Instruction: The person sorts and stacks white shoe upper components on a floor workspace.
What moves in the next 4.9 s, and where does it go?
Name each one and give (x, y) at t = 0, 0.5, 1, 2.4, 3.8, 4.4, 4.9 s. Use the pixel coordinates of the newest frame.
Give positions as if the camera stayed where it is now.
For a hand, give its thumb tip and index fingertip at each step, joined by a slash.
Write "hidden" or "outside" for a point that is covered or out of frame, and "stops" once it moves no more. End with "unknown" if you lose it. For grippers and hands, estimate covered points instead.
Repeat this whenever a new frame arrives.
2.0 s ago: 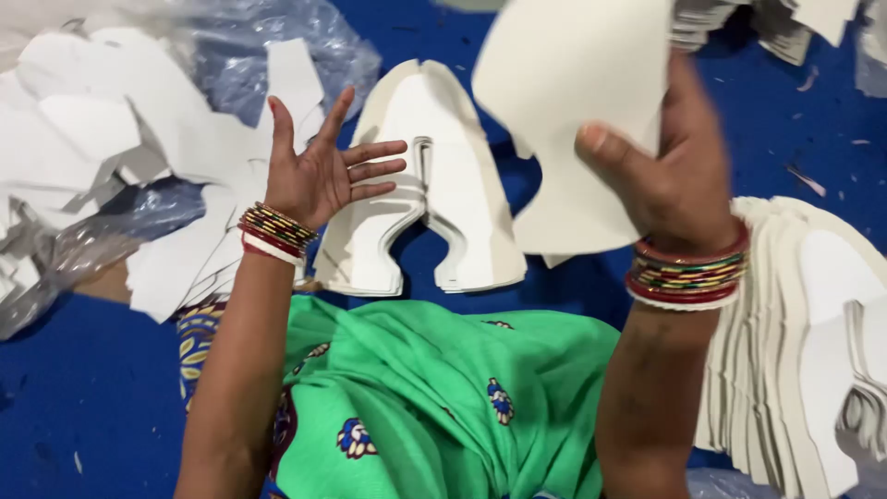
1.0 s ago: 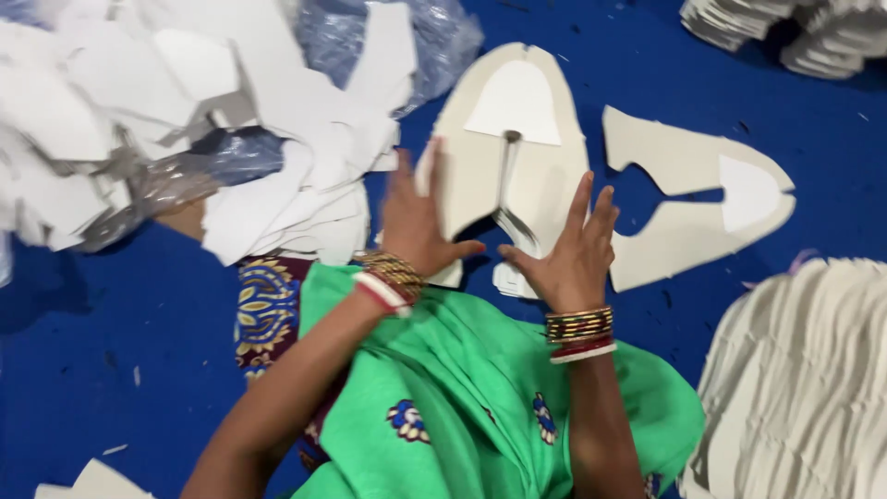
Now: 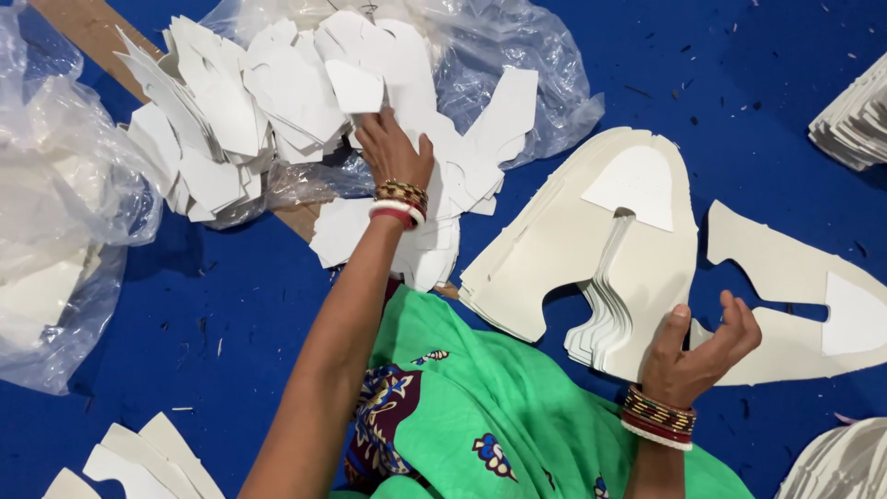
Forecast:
white side lining piece: (402, 118) (446, 162) (403, 139) (561, 249) stops
left hand: (423, 139)/(390, 111) (451, 136)/(441, 121) (381, 127)/(409, 122) (552, 257)/(571, 222) (535, 283)/(548, 241) (514, 267)/(527, 256) (500, 296)/(505, 271)
right hand: (681, 307)/(721, 299) (649, 313)/(674, 298) (481, 335)/(485, 311) (602, 243)/(626, 205) (571, 239)/(591, 202) (539, 261)/(591, 203) (538, 260)/(591, 204)

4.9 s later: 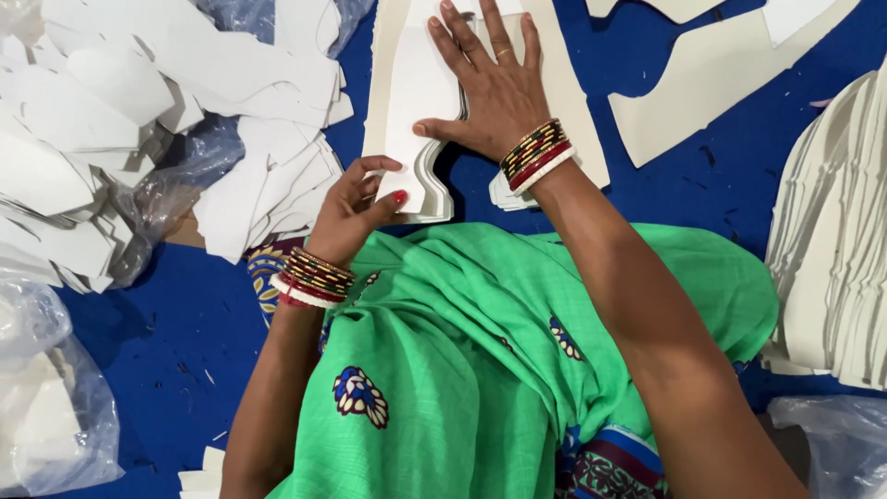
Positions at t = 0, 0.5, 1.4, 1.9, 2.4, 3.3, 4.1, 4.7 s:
white side lining piece: (420, 111) (422, 111) (408, 116) (402, 136) stops
white side lining piece: (305, 25) (305, 25) (305, 25) (305, 25) outside outside (557, 62) (546, 41)
left hand: (401, 199)/(396, 168) (418, 207)/(411, 192) (402, 174)/(381, 171) (489, 173)/(407, 87) outside outside (462, 2)/outside outside
right hand: (410, 136)/(433, 23) (413, 135)/(435, 24) (416, 126)/(431, 1) (399, 76)/outside (402, 97)/(391, 9) (360, 111)/outside (567, 46)/(581, 23) (556, 36)/(578, 12)

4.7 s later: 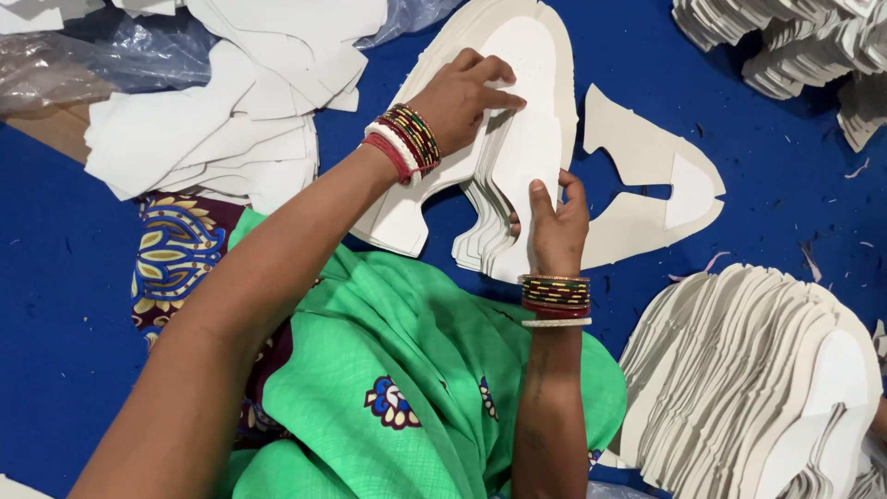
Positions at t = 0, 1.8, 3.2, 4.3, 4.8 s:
cream shoe upper with white toe patch: (649, 187) (649, 187) (768, 170) (489, 136) (489, 136)
right hand: (534, 181)/(546, 174) (504, 244)/(527, 218) (753, 192)/(787, 191) (581, 189)/(616, 168) (584, 227)/(607, 208)

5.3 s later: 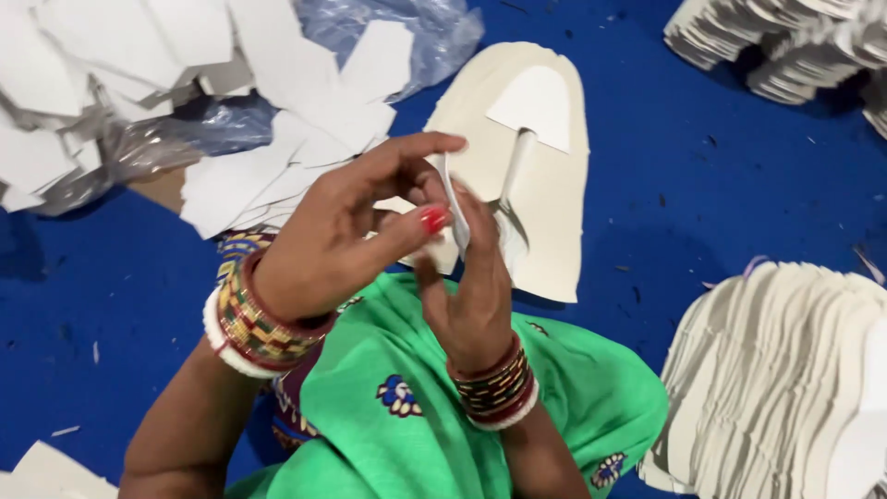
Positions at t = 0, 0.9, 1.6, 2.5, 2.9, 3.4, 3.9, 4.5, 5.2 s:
left hand: (420, 213)/(449, 147) (434, 183)/(430, 163) (438, 189)/(431, 165) (441, 193)/(432, 170) (441, 191)/(431, 169) (436, 187)/(427, 167) (440, 188)/(431, 168) (446, 192)/(437, 167) (445, 247)/(452, 179)
right hand: (420, 253)/(468, 189) (501, 170)/(524, 130) (498, 171)/(518, 130) (480, 178)/(499, 132) (495, 183)/(523, 135) (509, 183)/(531, 135) (506, 182)/(526, 134) (503, 186)/(524, 133) (476, 176)/(494, 136)

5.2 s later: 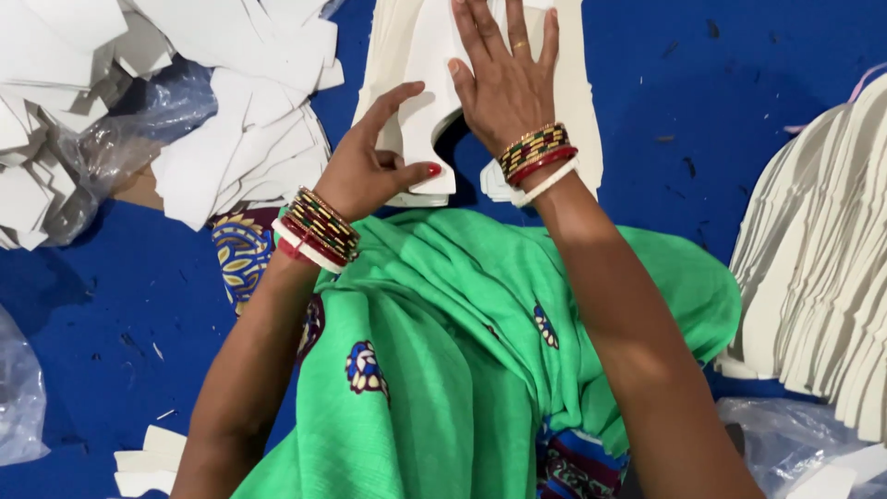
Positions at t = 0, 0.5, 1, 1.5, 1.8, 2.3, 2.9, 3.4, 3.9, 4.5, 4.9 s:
white side lining piece: (430, 90) (422, 94) (429, 90) (430, 143) stops
white side lining piece: hidden hidden hidden hidden hidden outside outside (279, 81) (285, 124) (555, 95) (547, 84)
left hand: (432, 164)/(413, 77) (408, 175)/(411, 144) (425, 168)/(402, 145) (485, 217)/(433, 117) (354, 85)/(337, 59) (246, 26)/outside (239, 26)/(147, 2) (292, 106)/(278, 102) (266, 120)/(218, 25) (479, 19)/outside (476, 11)/outside
right hand: (454, 60)/outside (454, 57)/(464, 6) (458, 56)/outside (448, 62)/outside (440, 75)/outside (439, 83)/outside (434, 76)/outside (434, 72)/outside (352, 212)/(342, 106) (567, 98)/(590, 61) (557, 91)/(586, 47)

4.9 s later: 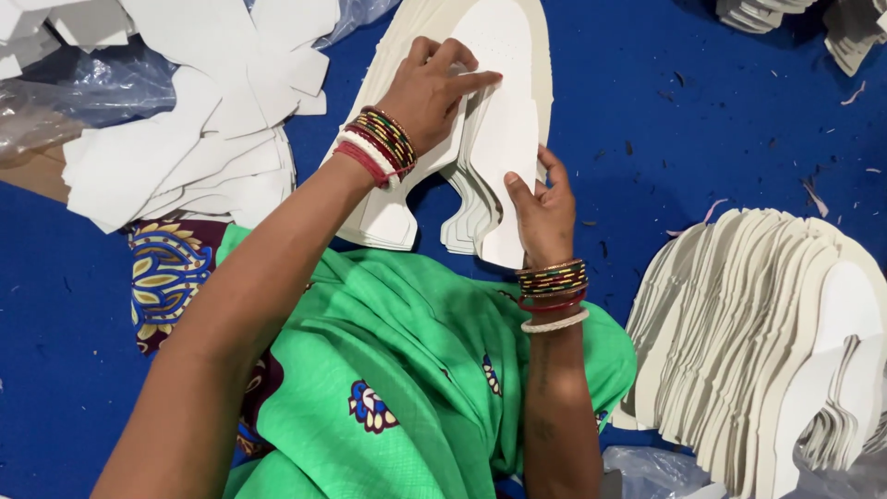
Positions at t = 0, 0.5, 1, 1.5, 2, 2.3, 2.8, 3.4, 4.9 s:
white side lining piece: (506, 166) (504, 157) (502, 160) (504, 153) (499, 148) (498, 150) (508, 194) (508, 194) hidden
left hand: (457, 92)/(493, 80) (473, 108)/(493, 80) (474, 154)/(489, 80) (477, 154)/(491, 69) (474, 151)/(487, 65) (473, 154)/(486, 66) (473, 157)/(498, 106) (471, 164)/(492, 115) (450, 135)/(449, 62)
right hand: (509, 173)/(530, 147) (506, 173)/(534, 138) (500, 173)/(531, 137) (503, 237)/(516, 210) (492, 237)/(498, 222) (489, 234)/(500, 220) (462, 175)/(516, 127) outside (440, 62)/(475, 11)

